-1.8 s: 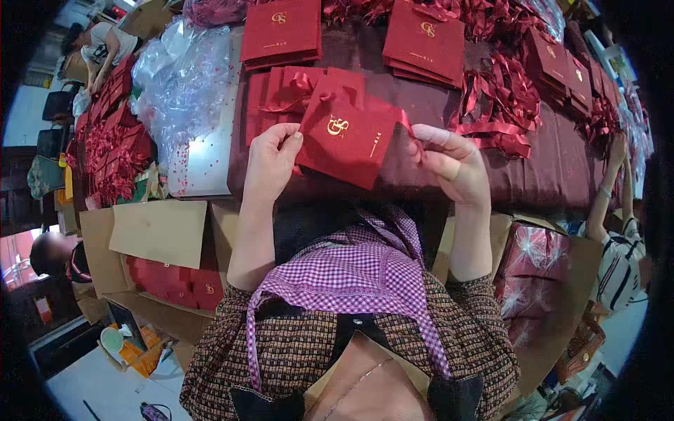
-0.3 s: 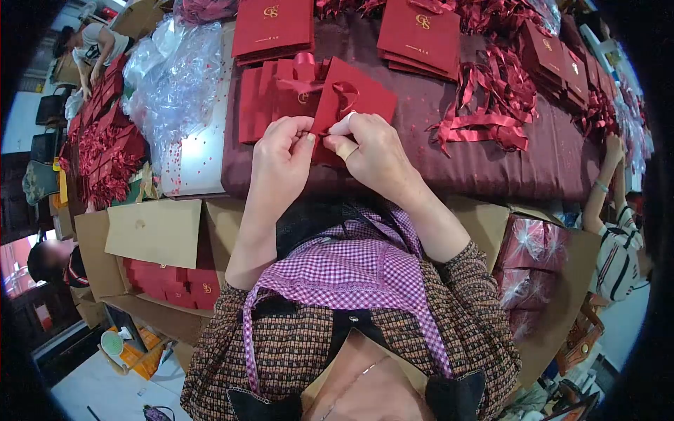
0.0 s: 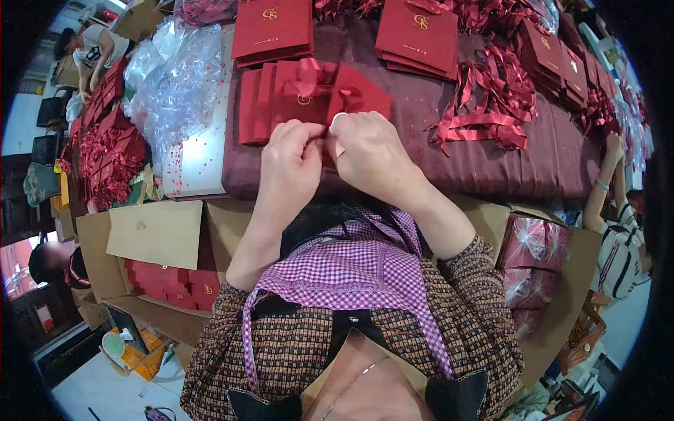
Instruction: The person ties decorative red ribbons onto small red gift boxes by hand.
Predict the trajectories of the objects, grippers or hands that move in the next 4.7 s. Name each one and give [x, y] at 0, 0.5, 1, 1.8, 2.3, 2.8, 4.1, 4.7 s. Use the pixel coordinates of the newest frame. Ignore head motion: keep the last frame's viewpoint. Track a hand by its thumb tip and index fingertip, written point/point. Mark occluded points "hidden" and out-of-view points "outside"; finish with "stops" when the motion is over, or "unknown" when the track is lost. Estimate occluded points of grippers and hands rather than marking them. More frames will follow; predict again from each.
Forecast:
red paper gift bag with gold logo: [356, 107] [361, 107] [357, 124] [367, 193] [357, 168] [366, 168] [419, 36] [418, 31]
red satin ribbon: [347, 100] [355, 98] [354, 106] [331, 158] [335, 125] [340, 125] hidden [419, 2]
left hand: [311, 139]/[316, 127] [319, 141]/[321, 128] [315, 151]/[320, 141] [263, 116]/[272, 115] [308, 136]/[313, 129] [290, 121]/[294, 121] [270, 144]/[278, 147] [245, 111]/[241, 110]
right hand: [332, 139]/[342, 137] [339, 144]/[341, 136] [343, 159]/[347, 148] [365, 160]/[367, 159] [369, 150]/[367, 96] [412, 185]/[383, 165] [420, 69]/[419, 35] [451, 149]/[440, 138]

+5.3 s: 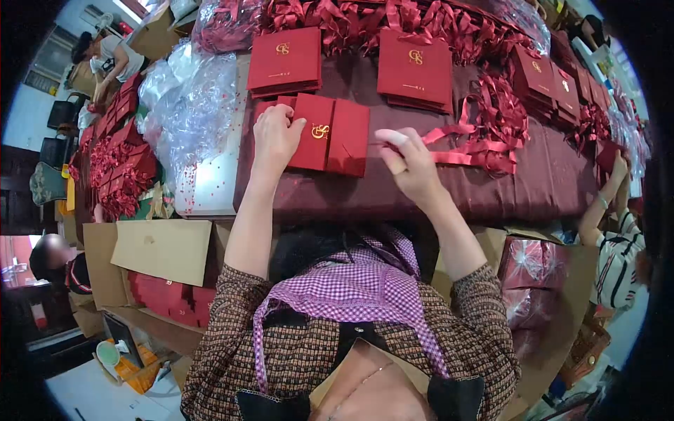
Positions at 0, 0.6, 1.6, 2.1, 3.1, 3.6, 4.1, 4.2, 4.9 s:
red paper gift bag with gold logo: [330, 135] [331, 155] [333, 171] [332, 170] [337, 173] [337, 178] [332, 175] [332, 175] [335, 179]
red satin ribbon: [439, 134] [434, 132] [409, 148] [404, 149] [406, 148] [403, 148] stops
left hand: [301, 121]/[289, 115] [301, 138]/[295, 127] [307, 154]/[303, 142] [303, 150]/[298, 145] [304, 153]/[302, 147] stops
right hand: [382, 151]/[381, 136] [372, 128]/[372, 117] [329, 155]/[337, 156] [322, 162]/[332, 161] [329, 157]/[337, 159] [330, 158]/[336, 158] [331, 169]/[335, 169] [331, 167]/[336, 167] [326, 162]/[332, 161]

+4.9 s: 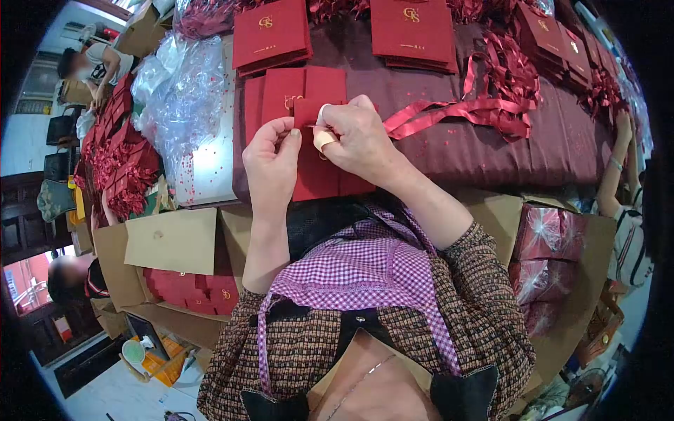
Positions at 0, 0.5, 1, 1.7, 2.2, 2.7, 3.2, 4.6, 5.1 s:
red paper gift bag with gold logo: [330, 153] [334, 159] [332, 158] [334, 160] [337, 163] [342, 164] [353, 162] [311, 136] [325, 136]
red satin ribbon: [402, 115] [397, 115] [396, 113] [396, 114] [394, 113] [398, 105] [408, 96] [323, 118] [332, 113]
left hand: [295, 130]/[294, 119] [298, 135]/[297, 125] [298, 134]/[298, 123] [302, 137]/[300, 124] [305, 138]/[303, 126] [308, 139]/[312, 126] [316, 134]/[316, 132] [273, 134]/[266, 136] [284, 132]/[283, 131]
right hand: [321, 134]/[327, 132] [323, 134]/[327, 133] [328, 136]/[337, 137] [326, 143]/[336, 142] [330, 139]/[338, 141] [336, 141]/[348, 140] [332, 124]/[321, 112] [437, 145]/[437, 138] [381, 139]/[357, 136]

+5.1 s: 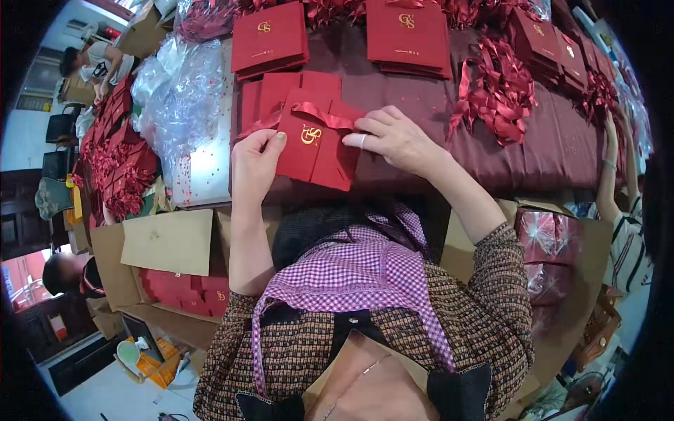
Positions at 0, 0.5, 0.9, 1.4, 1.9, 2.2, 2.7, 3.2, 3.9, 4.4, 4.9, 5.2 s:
red paper gift bag with gold logo: [319, 140] [337, 139] [352, 127] [353, 128] [353, 124] [354, 121] [348, 118] [348, 116] [342, 113] [344, 141] [335, 187] [326, 181]
red satin ribbon: [326, 117] [343, 118] [335, 118] [338, 115] [338, 111] [339, 108] [326, 108] [328, 106] [316, 111] [316, 128] [281, 150] [296, 147]
left hand: [280, 135]/[278, 135] [295, 131]/[294, 132] [310, 135]/[310, 127] [313, 148]/[315, 130] [315, 148]/[314, 129] [315, 149]/[314, 130] [307, 144]/[305, 129] [311, 144]/[311, 127] [318, 147]/[320, 136] [320, 174]/[323, 164] [313, 185]/[313, 180] [308, 184]/[311, 177]
right hand: [374, 143]/[350, 139] [387, 134]/[378, 123] [337, 169]/[340, 163] [337, 156]/[342, 154] [333, 150]/[342, 149] [333, 149]/[342, 147] [335, 143]/[341, 143] [336, 145]/[342, 147] [334, 149]/[338, 146] [335, 173]/[340, 170] [331, 188]/[304, 156] [320, 189]/[292, 150]

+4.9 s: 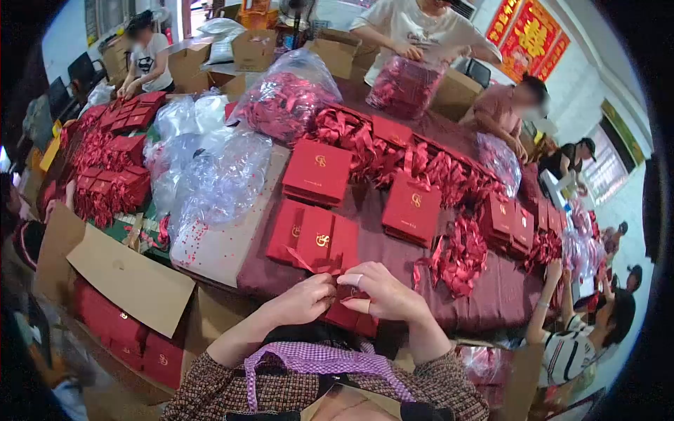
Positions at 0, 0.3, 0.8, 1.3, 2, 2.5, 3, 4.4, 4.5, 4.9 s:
red paper gift bag with gold logo: [353, 307] [351, 302] [362, 321] [363, 319] [344, 294] [338, 288] [333, 297] [360, 296] stops
red satin ribbon: [320, 269] [337, 272] [343, 293] [350, 285] hidden hidden hidden hidden hidden hidden
red satin ribbon: hidden hidden hidden hidden [430, 275] [444, 273] [430, 299] [423, 292] stops
left hand: [333, 302]/[332, 299] [329, 300]/[333, 296] [324, 293]/[325, 294] [343, 286]/[355, 286] [325, 269]/[324, 262] [335, 258]/[332, 253] [339, 263]/[339, 253] [344, 280]/[348, 267] stops
right hand: [350, 307]/[343, 281] [353, 305]/[345, 275] [353, 312]/[360, 305] [370, 302]/[372, 298] [442, 286]/[443, 277] [419, 296]/[422, 294] [392, 303]/[397, 300] [365, 285]/[369, 283] stops

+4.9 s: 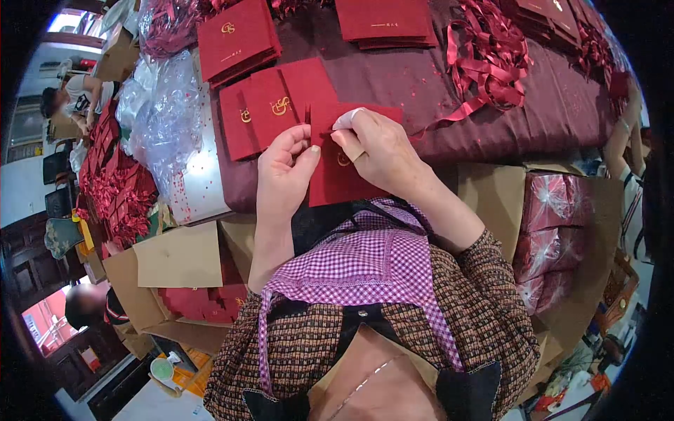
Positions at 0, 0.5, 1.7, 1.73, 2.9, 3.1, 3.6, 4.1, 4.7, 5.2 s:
red paper gift bag with gold logo: [351, 156] [352, 158] [352, 160] [352, 160] [358, 159] [355, 167] [349, 164] [343, 137] [348, 133] [345, 115]
red satin ribbon: [438, 122] [434, 120] [428, 124] [428, 124] [440, 107] [441, 108] [321, 114] [340, 114] [378, 108] [343, 99]
left hand: [315, 148]/[313, 127] [319, 148]/[315, 128] [316, 145]/[312, 128] [316, 145]/[312, 128] [316, 144]/[313, 139] [317, 143]/[318, 137] [249, 138]/[245, 132] [299, 150]/[291, 147] [301, 134]/[298, 134] [305, 143]/[305, 127]
right hand: [338, 134]/[347, 128] [339, 133]/[346, 129] [340, 131]/[343, 130] [340, 131]/[343, 129] [343, 135]/[341, 113] [344, 125]/[329, 118] [353, 108]/[348, 102] [393, 126]/[388, 102] [445, 129]/[426, 109] [380, 142]/[378, 135]

